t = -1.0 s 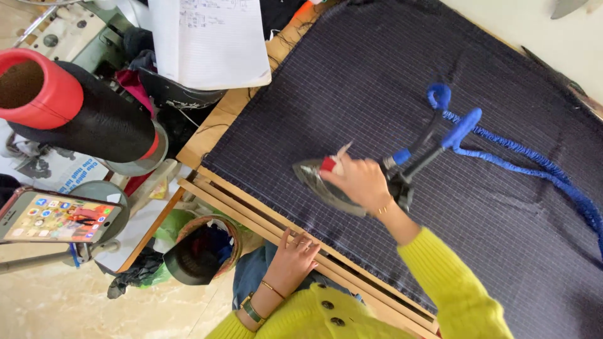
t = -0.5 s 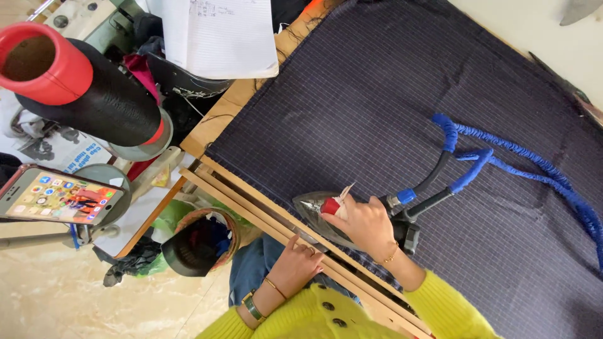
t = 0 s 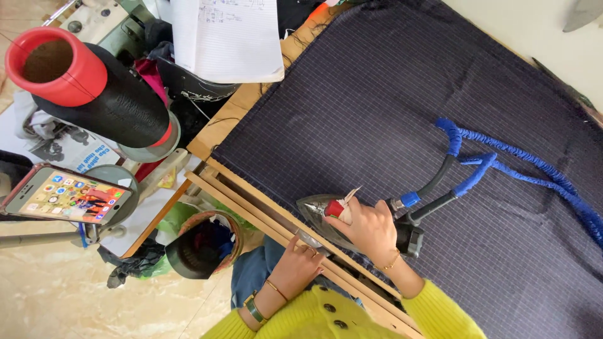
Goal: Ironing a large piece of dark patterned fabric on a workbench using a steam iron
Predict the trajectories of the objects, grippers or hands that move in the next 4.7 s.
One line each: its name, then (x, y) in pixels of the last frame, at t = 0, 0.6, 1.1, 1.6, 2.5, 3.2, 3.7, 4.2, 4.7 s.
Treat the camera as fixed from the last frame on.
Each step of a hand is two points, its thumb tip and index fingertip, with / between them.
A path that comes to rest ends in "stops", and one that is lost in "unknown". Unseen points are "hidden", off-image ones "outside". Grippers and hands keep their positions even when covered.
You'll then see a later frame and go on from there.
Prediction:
steam iron with blue hoses: (356, 224) (354, 221) (333, 162) (317, 106) (316, 112) (319, 197) (320, 197) (314, 154) (358, 196)
left hand: (322, 270)/(320, 258) (319, 264)/(319, 254) (310, 256)/(313, 228) (295, 249)/(296, 220) (296, 250)/(296, 222) (305, 248)/(308, 231) (308, 249)/(310, 234) (305, 247)/(307, 230) (312, 214)/(302, 185)
right hand: (324, 218)/(352, 206) (323, 212)/(351, 200) (301, 143)/(330, 129) (288, 81)/(314, 69) (288, 89)/(311, 81) (288, 195)/(311, 175) (287, 194)/(313, 178) (283, 142)/(309, 125) (330, 184)/(360, 163)

